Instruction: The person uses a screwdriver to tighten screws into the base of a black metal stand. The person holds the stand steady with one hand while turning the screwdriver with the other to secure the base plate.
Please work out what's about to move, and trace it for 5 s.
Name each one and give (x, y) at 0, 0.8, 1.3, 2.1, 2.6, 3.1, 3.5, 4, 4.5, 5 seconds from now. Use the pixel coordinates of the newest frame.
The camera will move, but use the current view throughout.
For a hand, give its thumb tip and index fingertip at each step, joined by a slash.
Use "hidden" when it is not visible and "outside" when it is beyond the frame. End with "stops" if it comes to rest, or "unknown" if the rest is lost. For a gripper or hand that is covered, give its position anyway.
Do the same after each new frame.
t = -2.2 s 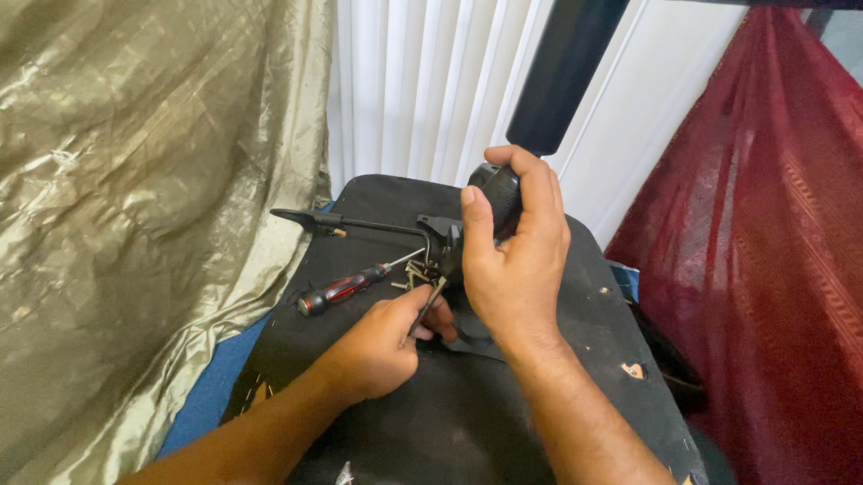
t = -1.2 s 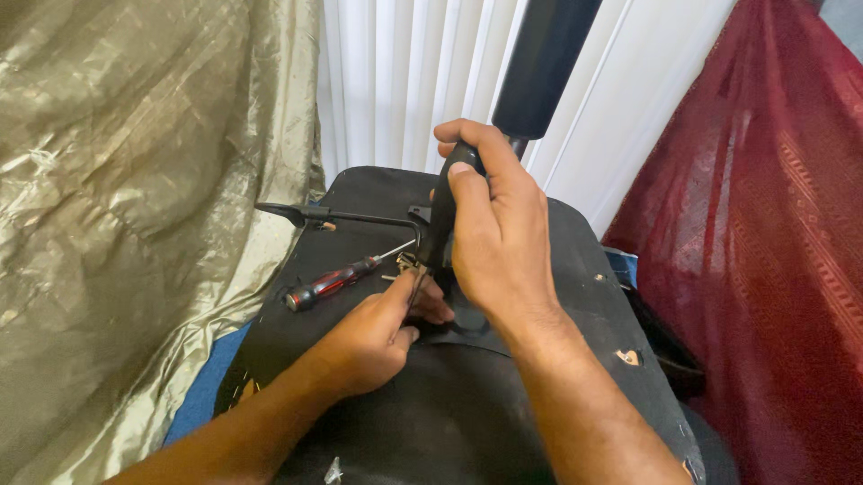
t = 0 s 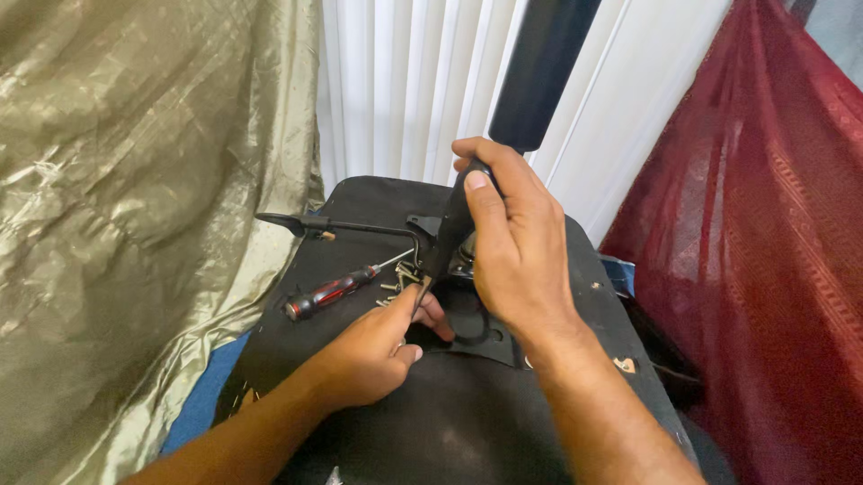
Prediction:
black-handled screwdriver: (446, 242) (439, 239) (442, 244) (441, 236) (445, 238) (479, 264) (477, 260) (469, 253) (453, 254) (442, 243)
left hand: (413, 353)/(440, 314) (416, 353)/(436, 317) (413, 353)/(436, 317) (415, 359)/(434, 314) (419, 358)/(435, 299) (431, 362)/(444, 311) (426, 354)/(441, 317) (421, 351)/(439, 307) (396, 341)/(440, 301) (400, 340)/(441, 293)
right hand: (476, 177)/(462, 147) (455, 183)/(441, 134) (464, 188)/(456, 149) (457, 196)/(443, 148) (454, 195)/(455, 141) (512, 215)/(530, 174) (486, 205)/(519, 166) (476, 216)/(517, 149) (449, 215)/(479, 154) (435, 212)/(449, 139)

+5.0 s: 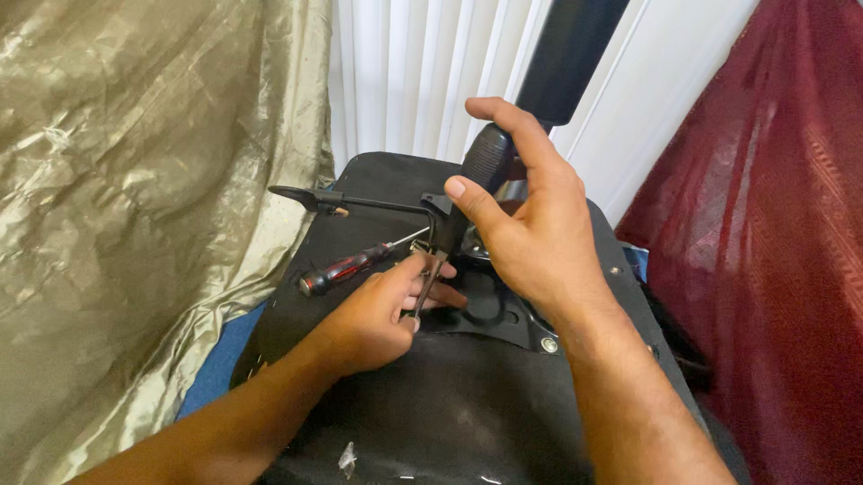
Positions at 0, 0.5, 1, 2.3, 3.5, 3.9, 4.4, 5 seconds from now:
left hand: (408, 320)/(452, 274) (402, 323)/(454, 283) (409, 325)/(454, 284) (403, 320)/(446, 279) (403, 320)/(437, 294) (398, 321)/(444, 295) stops
right hand: (451, 187)/(469, 109) (453, 176)/(489, 132) (480, 164)/(489, 128) (460, 153)/(484, 115) (462, 179)/(472, 100) (445, 165)/(481, 111) (434, 179)/(471, 122) (464, 165)/(493, 124)

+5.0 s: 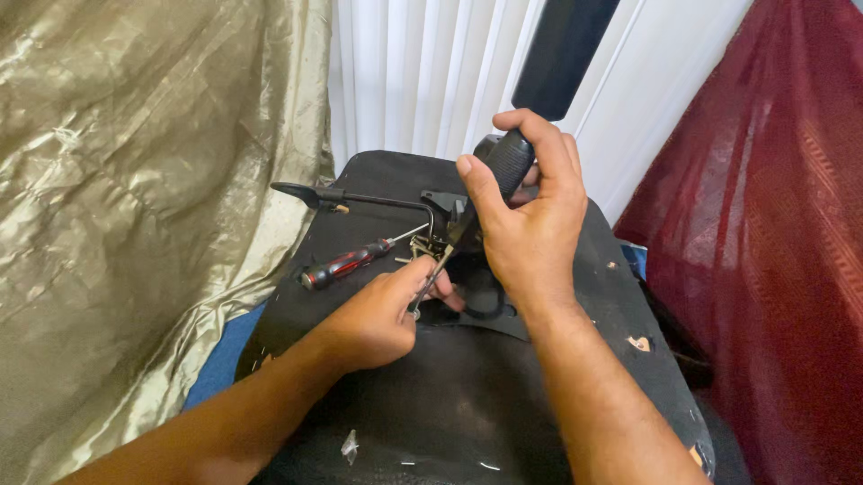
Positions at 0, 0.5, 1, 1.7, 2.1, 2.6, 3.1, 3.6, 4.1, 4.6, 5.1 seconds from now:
black-handled screwdriver: (467, 226) (458, 219) (459, 215) (459, 214) (476, 223) (465, 219) (446, 218) (431, 219) stops
left hand: (397, 321)/(446, 296) (399, 316)/(444, 291) (418, 326)/(443, 292) (398, 318)/(443, 295) (395, 320)/(444, 300) (398, 318)/(447, 300) (402, 324)/(450, 302) stops
right hand: (467, 162)/(497, 121) (457, 172)/(473, 116) (486, 165)/(479, 113) (469, 167)/(466, 107) (477, 178)/(507, 139) (477, 174)/(484, 127) (468, 136)/(462, 91) (434, 123)/(440, 91) (408, 144)/(423, 95) (416, 163)/(440, 106) (440, 197)/(435, 110)

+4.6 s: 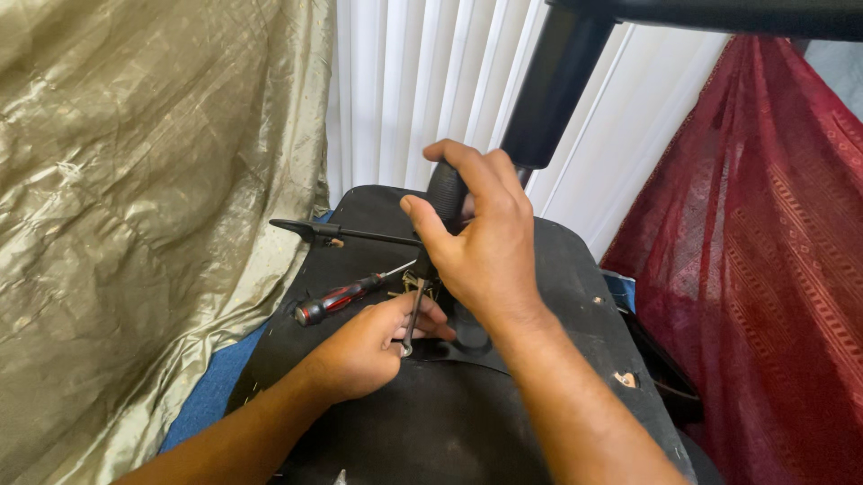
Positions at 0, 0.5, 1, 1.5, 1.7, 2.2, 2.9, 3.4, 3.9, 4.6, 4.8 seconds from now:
black-handled screwdriver: (427, 253) (423, 251) (425, 254) (440, 261) (433, 257) (434, 256) (434, 258) (432, 256) (441, 261) (455, 229) (452, 227)
left hand: (397, 350)/(438, 322) (398, 355)/(434, 326) (397, 355)/(433, 328) (397, 352)/(437, 329) (396, 353)/(436, 328) (398, 353)/(438, 327) (395, 352)/(434, 332) (397, 349)/(435, 330) (400, 351)/(434, 330) (410, 306)/(432, 298) (408, 306)/(428, 297)
right hand: (409, 203)/(431, 152) (431, 234)/(426, 154) (422, 212)/(428, 159) (437, 203)/(450, 157) (429, 201)/(442, 160) (422, 201)/(440, 159) (417, 219)/(431, 163) (433, 223)/(437, 162) (430, 220)/(458, 170) (452, 201)/(490, 126) (461, 201)/(480, 132)

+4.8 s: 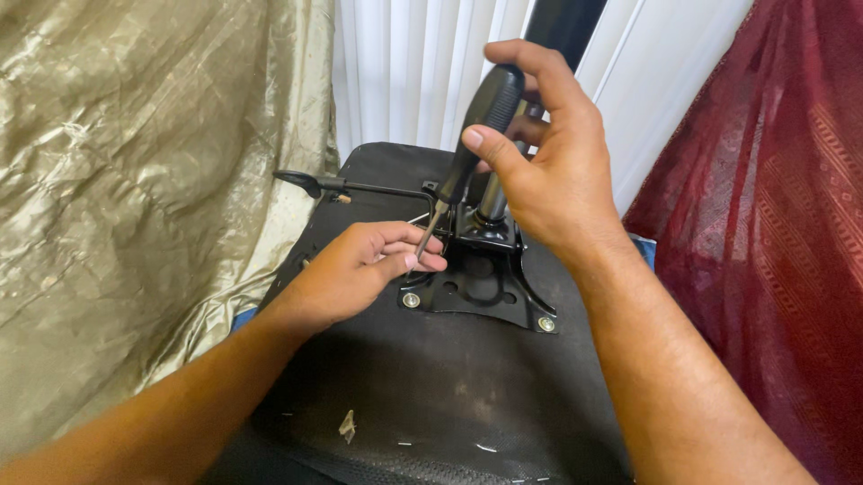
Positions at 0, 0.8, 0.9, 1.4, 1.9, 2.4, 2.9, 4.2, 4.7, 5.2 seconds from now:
black-handled screwdriver: (460, 168) (440, 185) (438, 188) (452, 191) (458, 202) (444, 194) (452, 193) (430, 204) (440, 203) (453, 203)
left hand: (415, 257)/(436, 248) (420, 277)/(433, 264) (417, 283)/(433, 268) (403, 287)/(430, 271) (403, 290)/(428, 271) (407, 296)/(431, 273) (407, 296)/(429, 274) (407, 301)/(432, 275) (422, 312)/(445, 263) (433, 305)/(445, 281)
right hand: (470, 135)/(490, 51) (453, 160)/(445, 72) (451, 160)/(439, 72) (452, 139)/(463, 79) (457, 137)/(475, 94) (434, 126)/(447, 86) (464, 126)/(451, 80) (415, 137)/(434, 89) (429, 136)/(453, 85) (456, 142)/(459, 86)

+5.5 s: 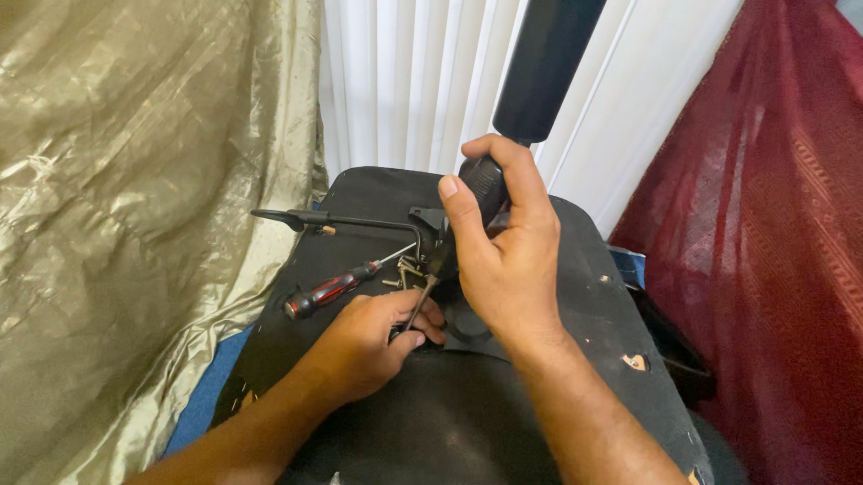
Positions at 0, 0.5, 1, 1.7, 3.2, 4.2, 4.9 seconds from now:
black-handled screwdriver: (445, 251) (426, 242) (424, 235) (431, 237) (426, 238) (435, 237) (439, 238)
left hand: (421, 339)/(436, 321) (411, 340)/(434, 317) (406, 339)/(433, 315) (395, 342)/(432, 310) stops
right hand: (448, 181)/(466, 147) (403, 193)/(430, 139) (418, 180)/(430, 113) (437, 193)/(440, 125) (428, 186)/(433, 134) (420, 203)/(444, 134) (436, 172)/(451, 139)

